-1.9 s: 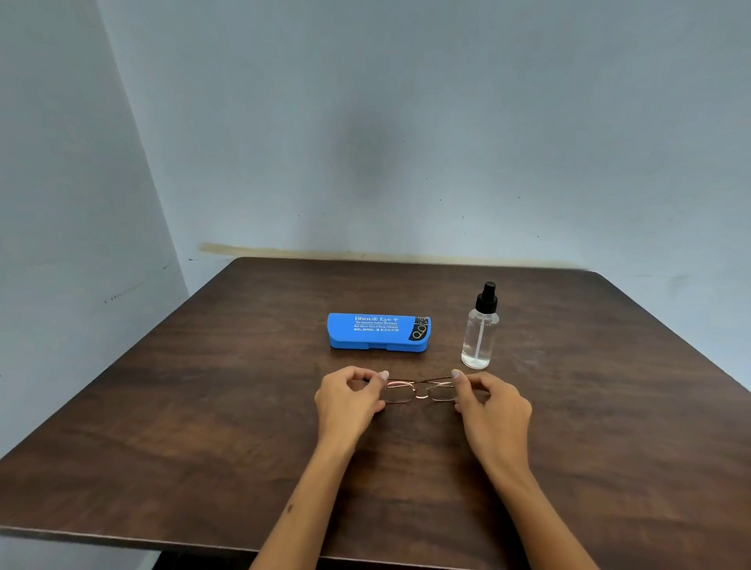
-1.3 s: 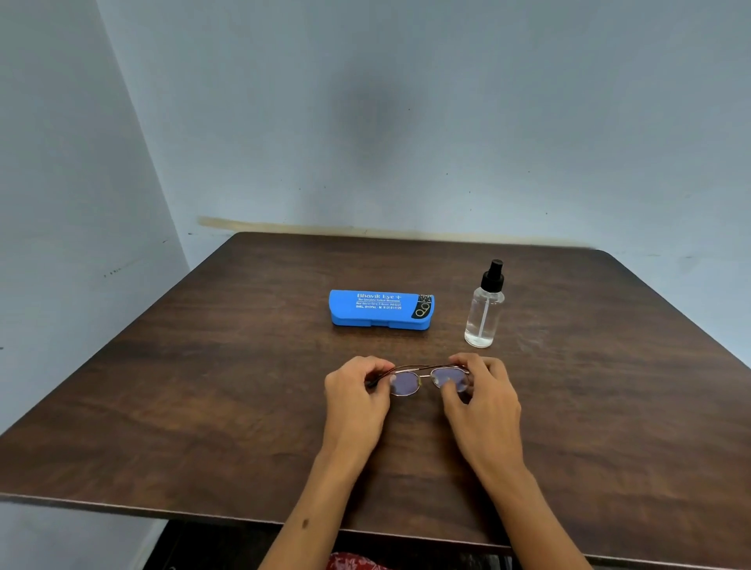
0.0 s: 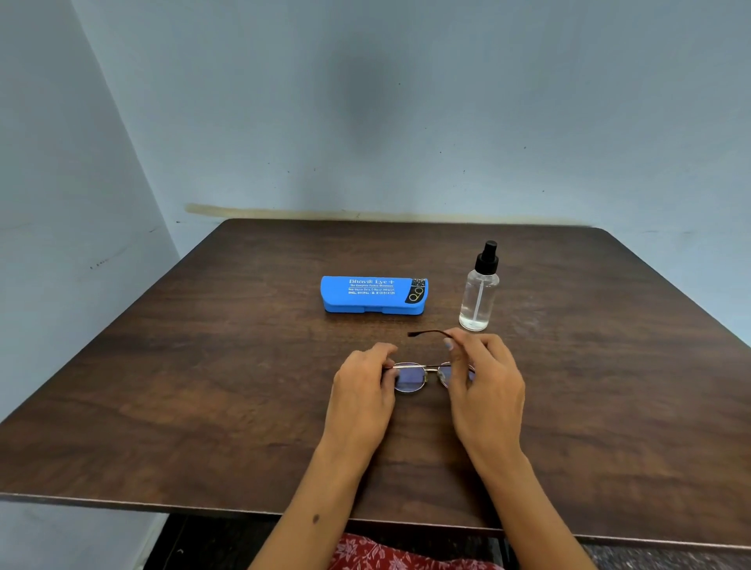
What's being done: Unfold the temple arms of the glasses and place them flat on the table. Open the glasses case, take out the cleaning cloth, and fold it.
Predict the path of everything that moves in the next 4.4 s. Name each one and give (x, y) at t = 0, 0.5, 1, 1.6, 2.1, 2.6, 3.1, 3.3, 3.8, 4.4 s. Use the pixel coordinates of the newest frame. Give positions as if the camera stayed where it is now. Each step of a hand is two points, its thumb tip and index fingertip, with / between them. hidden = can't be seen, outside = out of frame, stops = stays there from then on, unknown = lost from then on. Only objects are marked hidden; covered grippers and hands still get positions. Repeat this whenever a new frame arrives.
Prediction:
metal-framed glasses: (432, 371) (434, 374) (435, 375) (448, 372) (439, 371) stops
blue glasses case: (374, 295) (374, 295) (374, 295) (374, 295) (374, 295) (371, 292) (348, 303) (343, 305) (342, 303) (339, 295)
left hand: (392, 364)/(396, 341) (409, 387)/(411, 370) (400, 377)/(403, 362) (403, 353)/(398, 342) (349, 332)/(322, 285) (342, 326)/(311, 278) (331, 325)/(306, 274) (325, 325)/(308, 281) (324, 327)/(305, 281) (331, 327)/(294, 271)
right hand: (453, 344)/(449, 329) (509, 332)/(510, 316) (514, 332)/(514, 318) (521, 330)/(520, 315) (409, 341)/(413, 305) (349, 310)/(367, 259) (340, 313)/(349, 283) (335, 308)/(338, 290) (330, 303)/(330, 283) (329, 264)/(331, 258)

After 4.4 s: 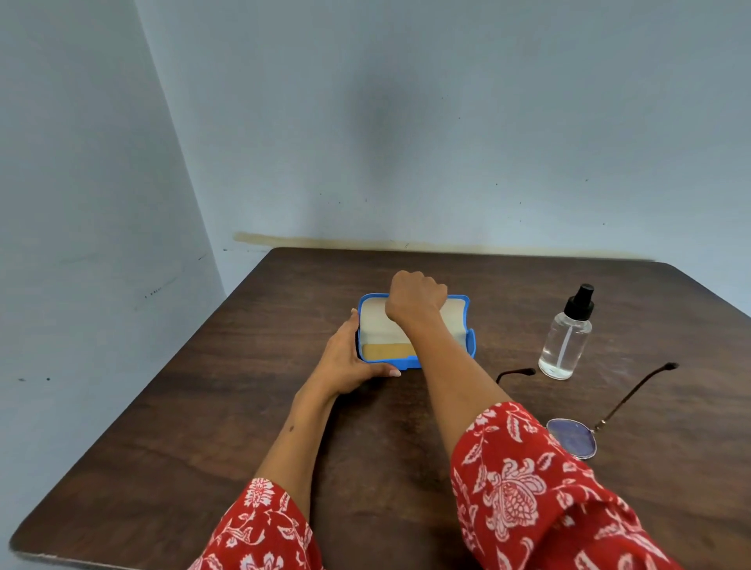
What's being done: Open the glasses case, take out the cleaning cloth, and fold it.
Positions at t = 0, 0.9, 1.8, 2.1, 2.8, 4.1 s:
blue glasses case: (411, 335) (410, 338) (402, 336) (404, 339) (421, 347) (421, 347)
yellow cleaning cloth: (390, 350) (393, 347) (401, 330) (411, 308) (480, 428) (523, 545)
left hand: (400, 370)/(356, 307) (396, 366)/(359, 304) (401, 364)/(347, 303) (403, 348)/(361, 293) (482, 455)/(474, 421) (527, 549)/(519, 509)
right hand: (398, 301)/(397, 294) (443, 340)/(448, 327) (427, 294)/(425, 289) (419, 264)/(422, 258) (466, 343)/(462, 330) (545, 547)/(528, 466)

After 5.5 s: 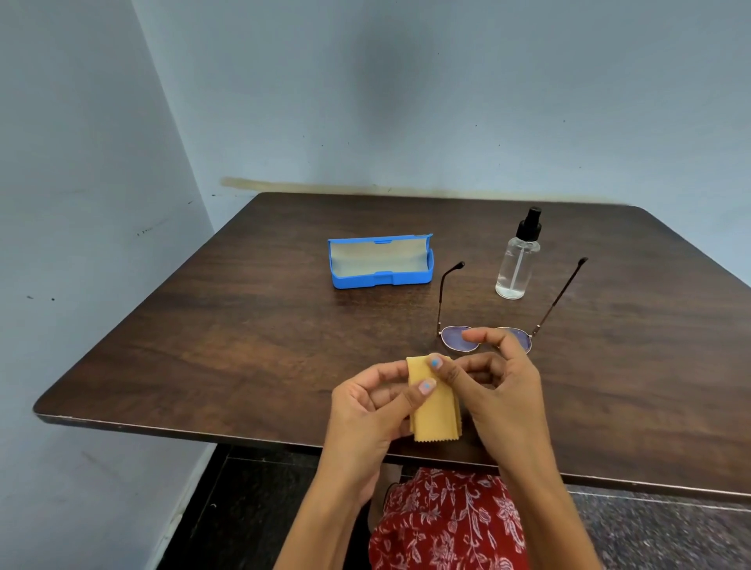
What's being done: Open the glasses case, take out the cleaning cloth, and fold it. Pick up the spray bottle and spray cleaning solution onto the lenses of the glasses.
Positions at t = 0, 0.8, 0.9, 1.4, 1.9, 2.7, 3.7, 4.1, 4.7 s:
yellow cleaning cloth: (434, 401) (439, 393) (439, 391) (438, 394) (424, 388) stops
clear spray bottle with black nozzle: (520, 255) (520, 255) (520, 255) (520, 255) (520, 255) (520, 255) hidden hidden (608, 312)
left hand: (432, 389)/(428, 364) (430, 394)/(410, 357) (437, 393)/(416, 355) (413, 368)/(420, 361) (422, 389)/(426, 365) (501, 389)/(504, 363) unknown
right hand: (436, 364)/(456, 333) (445, 387)/(441, 376) (442, 384)/(439, 366) (454, 385)/(445, 393) (431, 388)/(427, 374) (530, 356)/(529, 360) unknown

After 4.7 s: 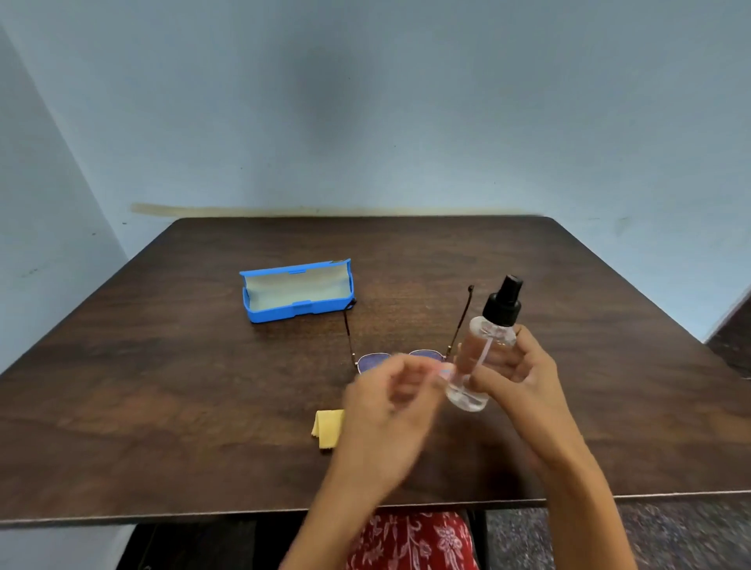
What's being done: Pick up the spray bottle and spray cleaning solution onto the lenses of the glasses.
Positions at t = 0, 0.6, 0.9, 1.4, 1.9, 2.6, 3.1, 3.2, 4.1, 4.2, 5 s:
metal-framed glasses: (400, 356) (401, 361) (400, 354) (377, 283) (362, 269) (369, 268) (358, 263) (355, 263) (349, 259) stops
clear spray bottle with black nozzle: (486, 347) (452, 382) (441, 371) (400, 297) (386, 282) (366, 294) (366, 301) (366, 303) (392, 293) (391, 295) (439, 261)
left hand: (452, 370)/(451, 363) (362, 361)/(360, 348) (360, 348)/(363, 342) (346, 283)/(343, 276) (328, 274)/(323, 268) (328, 272)/(323, 266) (324, 269)/(319, 262) (323, 268)/(318, 261) (314, 261)/(309, 255) stops
right hand: (459, 378)/(469, 342) (429, 364)/(413, 337) (405, 373)/(416, 309) (367, 288)/(390, 218) (369, 301)/(377, 231) (353, 311)/(353, 246) (353, 310)/(343, 254) (354, 314)/(339, 261) (378, 304)/(375, 246) (378, 304)/(374, 250) (422, 262)/(449, 239)

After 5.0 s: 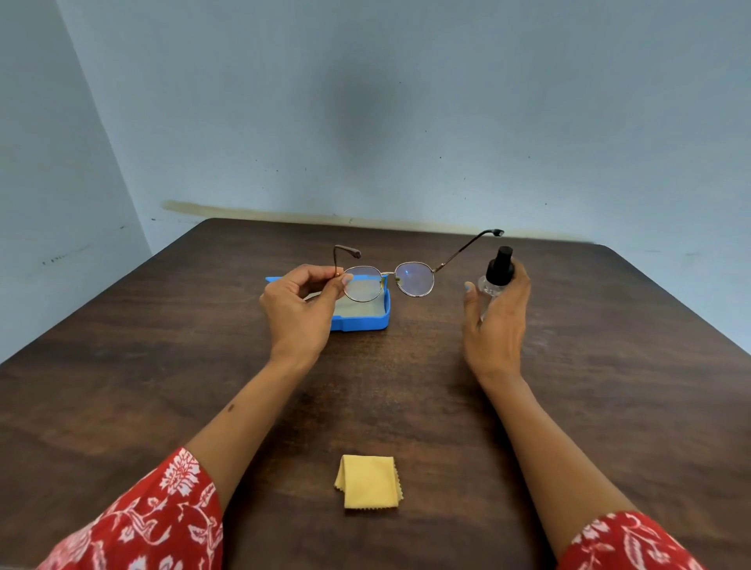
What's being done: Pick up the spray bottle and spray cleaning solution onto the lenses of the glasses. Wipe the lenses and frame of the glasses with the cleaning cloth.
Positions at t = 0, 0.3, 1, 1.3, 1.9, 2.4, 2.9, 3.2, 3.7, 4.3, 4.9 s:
metal-framed glasses: (387, 275) (390, 277) (393, 279) (395, 281) (405, 304) (406, 305) (397, 302) (399, 300) (389, 292) (402, 293) (393, 293)
yellow cleaning cloth: (370, 482) (370, 482) (370, 482) (367, 484) (402, 322) (373, 323) (369, 325) (367, 322) (436, 323) (446, 320) (423, 329)
left hand: (346, 273)/(339, 261) (348, 275)/(342, 264) (352, 277)/(346, 272) (354, 281)/(350, 275) (365, 307)/(360, 302) (364, 314)/(361, 311) (355, 306)/(350, 302) (358, 309)/(354, 300) (346, 298)/(342, 292) (352, 305)/(354, 285) (348, 301)/(349, 285)
right hand: (473, 283)/(507, 258) (469, 277)/(507, 257) (358, 471)/(363, 427) (351, 498)/(349, 463) (388, 319)/(399, 297) (385, 325)/(377, 317) (378, 342)/(370, 325) (372, 340)/(364, 323) (434, 324)/(426, 313) (442, 321)/(435, 311) (421, 327)/(416, 325)

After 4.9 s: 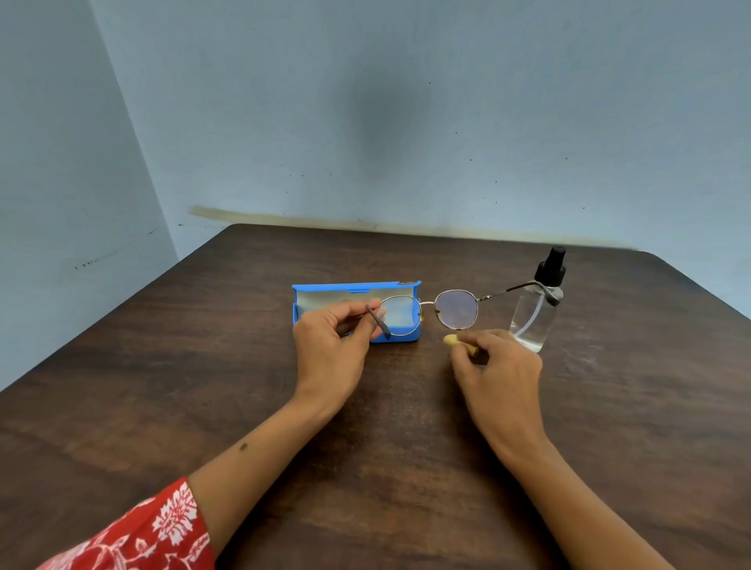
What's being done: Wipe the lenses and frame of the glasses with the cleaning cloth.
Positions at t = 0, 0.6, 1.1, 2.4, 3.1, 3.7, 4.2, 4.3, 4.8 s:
metal-framed glasses: (427, 304) (434, 309) (441, 304) (437, 311) (435, 312) (445, 307) (431, 312) (442, 309) (435, 308)
yellow cleaning cloth: (458, 342) (401, 326) (414, 308) (401, 310) (397, 315) (411, 299) (394, 316) (407, 301) (399, 304)
right hand: (456, 340)/(450, 338) (407, 355)/(392, 329) (423, 336)/(415, 315) (416, 344)/(402, 313) (413, 354)/(401, 318) (426, 352)/(416, 308) (415, 356)/(400, 319) (424, 354)/(415, 313) (418, 355)/(406, 312)

